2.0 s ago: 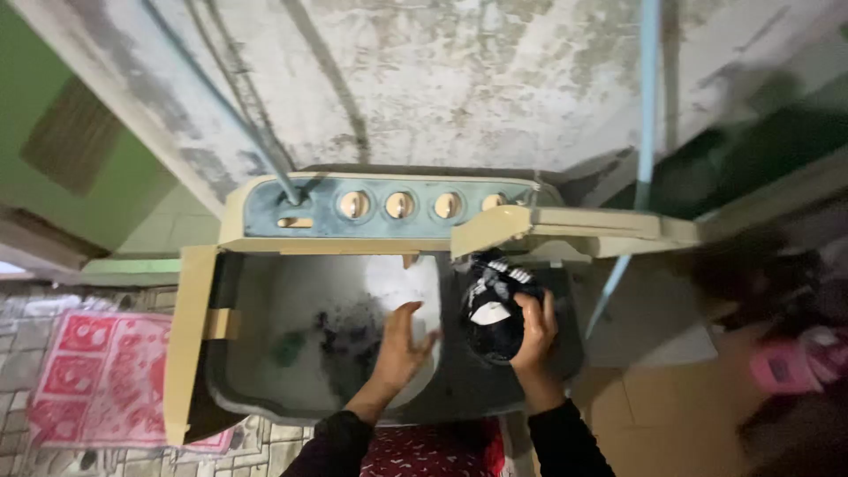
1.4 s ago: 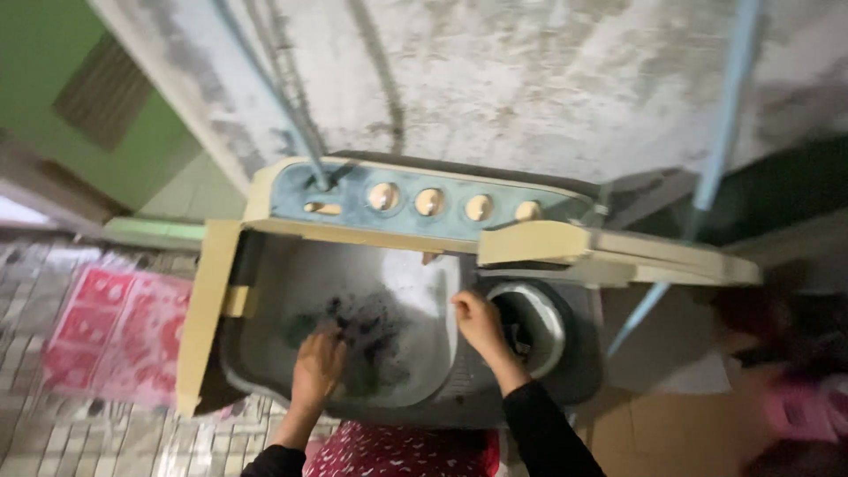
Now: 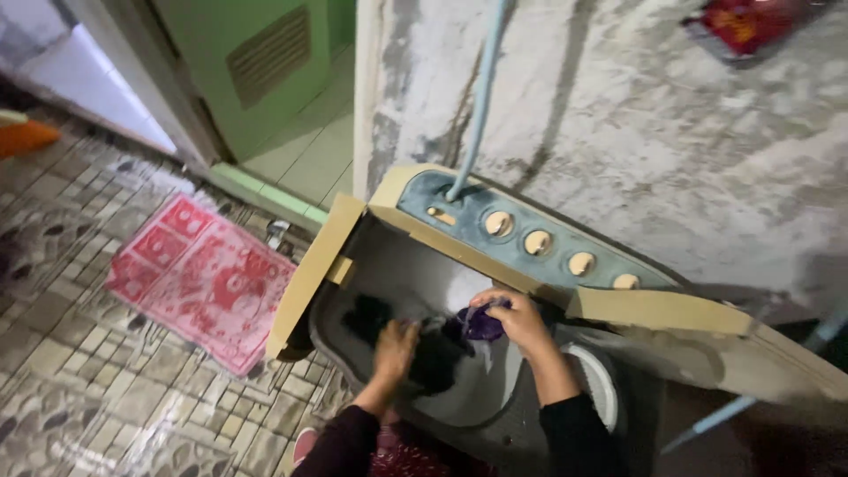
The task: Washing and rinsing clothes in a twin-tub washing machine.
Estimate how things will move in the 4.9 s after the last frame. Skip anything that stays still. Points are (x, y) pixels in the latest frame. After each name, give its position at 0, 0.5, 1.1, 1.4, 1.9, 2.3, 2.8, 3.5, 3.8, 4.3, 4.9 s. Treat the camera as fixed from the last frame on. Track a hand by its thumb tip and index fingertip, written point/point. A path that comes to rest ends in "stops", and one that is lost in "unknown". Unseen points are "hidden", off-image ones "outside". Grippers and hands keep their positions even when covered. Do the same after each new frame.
purple garment: (480, 322) (474, 339) (465, 342) (460, 340) (455, 334) (456, 336) (457, 358) (455, 330) (449, 336) (432, 344) (440, 347)
left hand: (415, 324)/(405, 323) (438, 307)/(454, 316) (440, 316)/(443, 325) (419, 315)/(414, 333) (409, 303)/(417, 312) (413, 280)/(420, 296) (406, 329)/(418, 340) (411, 294)/(422, 296) (407, 317)/(425, 314) (403, 301)/(413, 319) (411, 312)/(429, 330)
right hand: (490, 313)/(476, 304) (435, 305)/(451, 314) (455, 313)/(451, 326) (429, 316)/(439, 318) (423, 319)/(430, 324) (445, 313)/(449, 322) (419, 319)/(429, 339) (431, 331)/(446, 322) (417, 330)/(426, 321) (405, 336)/(413, 337) (414, 318)/(427, 329)

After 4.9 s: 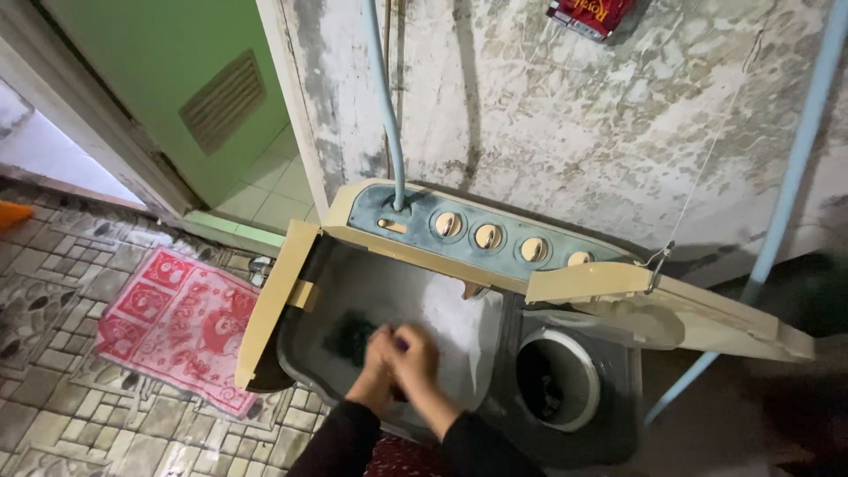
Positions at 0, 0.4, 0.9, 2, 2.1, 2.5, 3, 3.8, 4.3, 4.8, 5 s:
purple garment: (399, 348) (400, 351) (426, 335) (416, 340) (408, 339) (417, 322) (419, 319) (406, 321) (412, 317) (391, 316) (409, 333)
left hand: (390, 326)/(410, 341) (390, 320)/(406, 336) (394, 299)/(428, 311) (403, 310)/(417, 314) (400, 305)/(412, 312) (386, 299)/(392, 308) (394, 321)/(396, 319) (403, 309)/(408, 313) (398, 333)/(401, 301) (401, 311)/(396, 289) (398, 305)/(412, 313)
right hand: (387, 329)/(402, 338) (397, 337)/(410, 343) (421, 304)/(423, 296) (414, 310)/(422, 327) (413, 307)/(420, 320) (420, 323)/(427, 315) (442, 295)/(441, 290) (423, 304)/(419, 306) (433, 311)/(423, 281) (382, 321)/(388, 309) (408, 295)/(416, 310)

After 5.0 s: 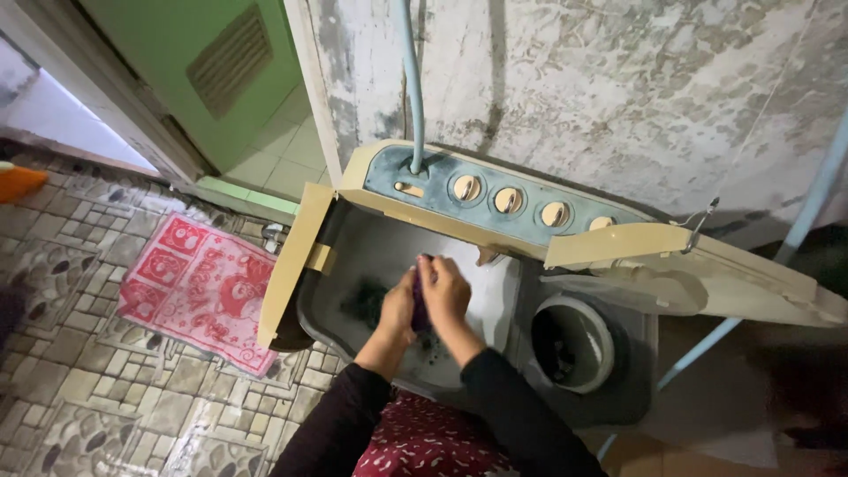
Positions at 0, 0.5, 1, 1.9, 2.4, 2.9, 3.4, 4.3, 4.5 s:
left hand: (408, 272)/(421, 279) (411, 280)/(423, 285) (415, 267)/(429, 276) (396, 278)/(411, 299) (396, 279)/(394, 266) (418, 286)/(428, 294) (411, 284)/(425, 292) (408, 287)/(411, 277) (431, 319)/(432, 301)
right hand: (419, 261)/(427, 276) (397, 296)/(408, 304) (432, 265)/(437, 277) (406, 273)/(421, 286) (437, 289)/(440, 287) (417, 262)/(426, 269) (410, 270)/(419, 277) (411, 286)/(416, 266) (397, 279)/(394, 262)

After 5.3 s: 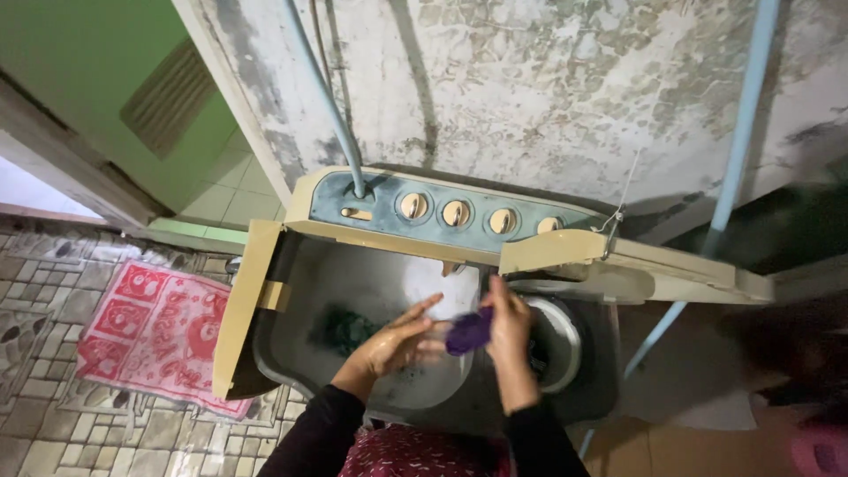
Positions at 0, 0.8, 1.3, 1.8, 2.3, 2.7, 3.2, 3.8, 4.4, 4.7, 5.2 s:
green patterned garment: (348, 330) (348, 330) (373, 345) (335, 327) (371, 358) (383, 338) (388, 347) (374, 329) (394, 341) (386, 348) (392, 349)
left hand: (437, 326)/(439, 296) (329, 361)/(330, 343) (330, 354)/(328, 334) (363, 322)/(346, 326) (373, 324)/(389, 323) (390, 310)/(396, 309) (390, 328)/(388, 326) (382, 295)/(390, 293) (390, 313)/(379, 307) (389, 312)/(397, 317) (409, 315)/(399, 309)
right hand: (498, 282)/(488, 300) (372, 353)/(366, 345) (403, 374)/(406, 368) (384, 337)/(395, 329) (369, 339)/(383, 337) (406, 295)/(420, 302) (401, 307)/(405, 304) (384, 293)/(396, 306) (390, 305)/(385, 302) (375, 327)/(391, 338) (417, 299)/(409, 310)

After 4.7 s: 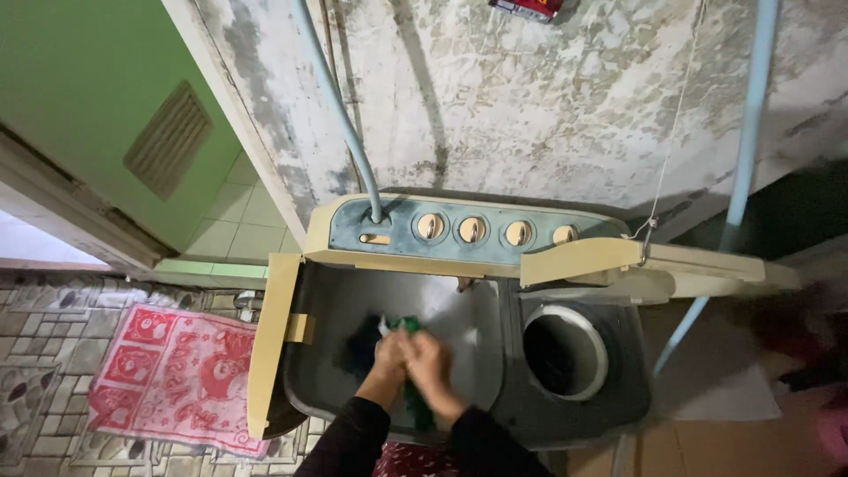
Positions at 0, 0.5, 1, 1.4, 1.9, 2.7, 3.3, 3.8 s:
green patterned garment: (412, 360) (417, 360) (407, 349) (406, 353) (400, 363) (409, 345) (408, 332) (395, 355)
left hand: (404, 327)/(411, 332) (425, 328)/(414, 323) (398, 318)/(407, 317) (394, 302)/(398, 314) (387, 301)/(404, 314) (380, 300)/(382, 308) (322, 278)/(328, 263) (398, 331)/(414, 335)
right hand: (393, 343)/(410, 353) (430, 312)/(424, 323) (393, 330)/(410, 326) (416, 308)/(416, 317) (386, 323)/(390, 321) (430, 300)/(438, 296) (498, 305)/(498, 296) (373, 341)/(395, 349)

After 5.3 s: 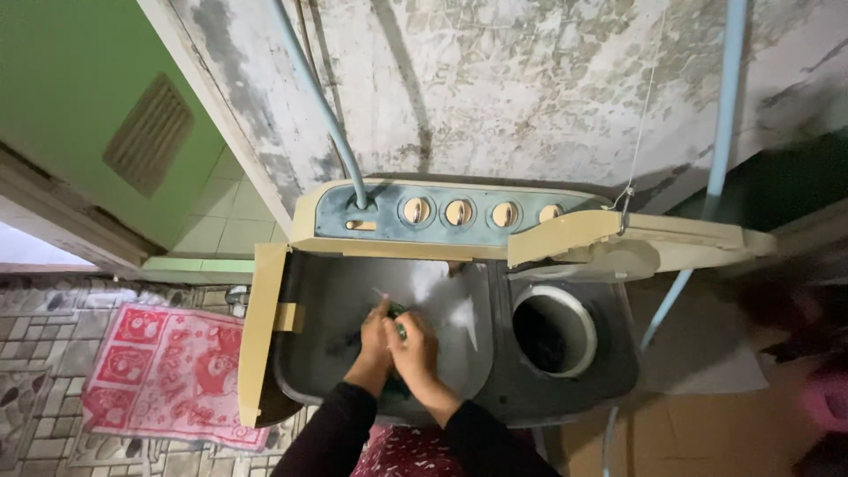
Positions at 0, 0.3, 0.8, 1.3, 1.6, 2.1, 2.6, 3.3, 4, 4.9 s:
green patterned garment: (396, 338) (413, 346) (408, 347) (407, 348) (414, 355) (391, 339) (414, 346) (395, 328) (388, 345) (417, 344)
left hand: (385, 300)/(402, 313) (421, 315)/(417, 322) (390, 320)/(403, 323) (390, 329)/(386, 311) (388, 323)/(373, 329) (379, 315)/(389, 316) (393, 303)/(401, 298) (384, 280)/(399, 298) (383, 320)/(394, 320) (384, 315)/(384, 319)
right hand: (393, 319)/(401, 318) (423, 303)/(410, 311) (393, 326)/(403, 314) (415, 327)/(420, 333) (408, 332)/(396, 318) (375, 333)/(397, 316) (411, 297)/(412, 291) (377, 301)/(392, 302) (367, 341)/(379, 338) (397, 314)/(390, 299)

